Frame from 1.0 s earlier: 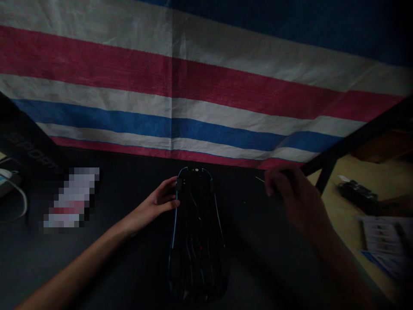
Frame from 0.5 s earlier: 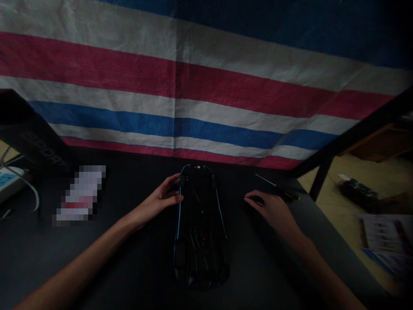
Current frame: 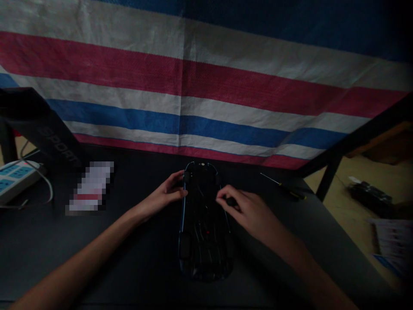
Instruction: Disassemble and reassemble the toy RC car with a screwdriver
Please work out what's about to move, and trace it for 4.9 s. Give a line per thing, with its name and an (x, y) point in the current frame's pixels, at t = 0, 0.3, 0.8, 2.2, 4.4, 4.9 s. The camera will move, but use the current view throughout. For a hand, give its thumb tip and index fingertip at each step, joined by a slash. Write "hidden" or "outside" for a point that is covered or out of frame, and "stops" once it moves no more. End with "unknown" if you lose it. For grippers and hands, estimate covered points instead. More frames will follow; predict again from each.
black-handled screwdriver: (231, 202) (193, 204) (207, 183) hidden (186, 192) (190, 191)
right hand: (219, 203)/(217, 202) (186, 205)/(185, 206) (196, 184)/(193, 187) (185, 185)/(184, 189) (179, 191)/(173, 188) (178, 194)/(177, 191)

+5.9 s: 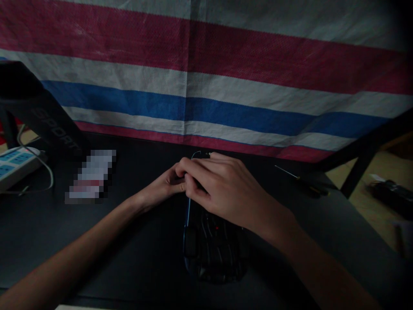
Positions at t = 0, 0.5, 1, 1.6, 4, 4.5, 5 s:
black-handled screwdriver: (197, 183) (203, 173) (238, 165) (237, 197) (247, 212) stops
left hand: (194, 185)/(194, 176) (194, 184)/(195, 164) (192, 181)/(193, 161) (191, 181)/(193, 161) (181, 178)/(190, 171) stops
right hand: (190, 179)/(180, 177) (181, 166)/(196, 175) (225, 138)/(236, 165) (228, 181)/(230, 179) (234, 168)/(232, 164) unknown

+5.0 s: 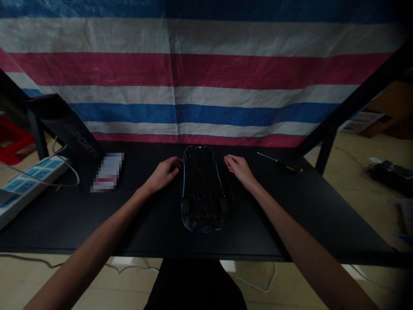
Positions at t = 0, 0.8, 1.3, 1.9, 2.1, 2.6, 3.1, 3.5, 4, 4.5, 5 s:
black-handled screwdriver: (230, 188) (230, 188) (230, 188) (235, 158) (235, 158) (233, 159) (232, 153) (222, 146) (222, 145) (219, 146) (222, 151)
left hand: (179, 169)/(185, 164) (179, 169)/(184, 164) (179, 166)/(185, 158) (200, 184)/(212, 176) (199, 184)/(211, 175) (196, 183)/(210, 173) (217, 187)/(218, 162) (216, 185)/(215, 164) (217, 184)/(217, 163) (221, 181)/(219, 166) (220, 181)/(217, 169)

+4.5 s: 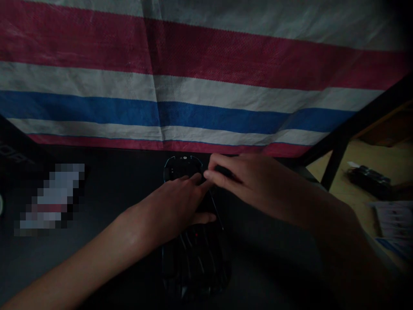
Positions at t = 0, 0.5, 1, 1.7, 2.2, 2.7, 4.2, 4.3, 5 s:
black-handled screwdriver: (221, 173) (224, 181) (226, 182) (222, 173) (220, 173) (224, 174) (225, 173) (227, 176) (221, 175)
right hand: (213, 176)/(215, 177) (217, 189)/(214, 185) (220, 185)/(213, 179) (216, 176)/(214, 179) (211, 177)/(213, 181) (216, 176)/(213, 178) (216, 177)/(215, 178) (220, 180)/(213, 178) (216, 180)/(210, 176)

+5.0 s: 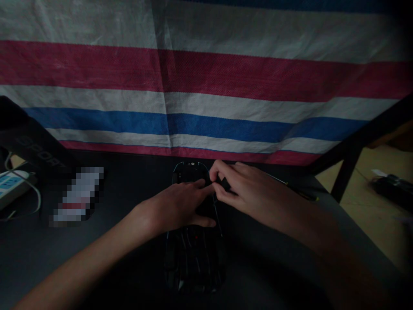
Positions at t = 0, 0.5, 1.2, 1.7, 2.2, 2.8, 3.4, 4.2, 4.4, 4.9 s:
black-handled screwdriver: (223, 183) (225, 187) (224, 189) (223, 193) (224, 186) (225, 192) (224, 188) (226, 186) (224, 184) (226, 190)
right hand: (218, 188)/(213, 184) (219, 193)/(213, 191) (216, 193)/(211, 187) (214, 198)/(202, 188) (217, 188)/(207, 180) (213, 193)/(215, 195) (218, 191)/(216, 191) (219, 190)/(214, 188) (215, 184)/(214, 186) (220, 193)/(214, 190)

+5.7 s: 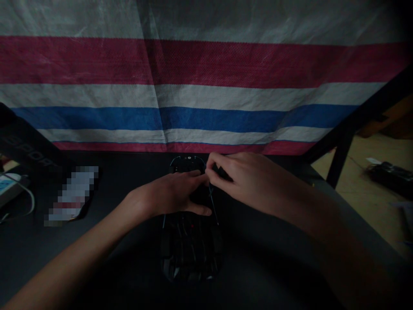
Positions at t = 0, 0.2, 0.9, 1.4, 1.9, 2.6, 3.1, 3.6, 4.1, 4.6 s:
black-handled screwdriver: (219, 173) (218, 174) (220, 176) (219, 176) (219, 176) (216, 174) (218, 171) (218, 179) (209, 178) (220, 166)
left hand: (212, 217)/(216, 185) (212, 216)/(215, 188) (212, 216)/(214, 188) (212, 217)/(215, 188) (213, 217)/(213, 189) (212, 217)/(216, 185) (213, 217)/(215, 185) (212, 215)/(208, 195) (210, 216)/(208, 202) (211, 215)/(211, 189)
right hand: (213, 173)/(211, 173) (211, 178)/(205, 174) (212, 180)/(206, 176) (210, 176)/(206, 173) (208, 177)/(210, 182) (208, 173)/(211, 177) (222, 179)/(210, 174) (220, 183)/(212, 189) (219, 183)/(210, 189) (231, 169)/(229, 156)

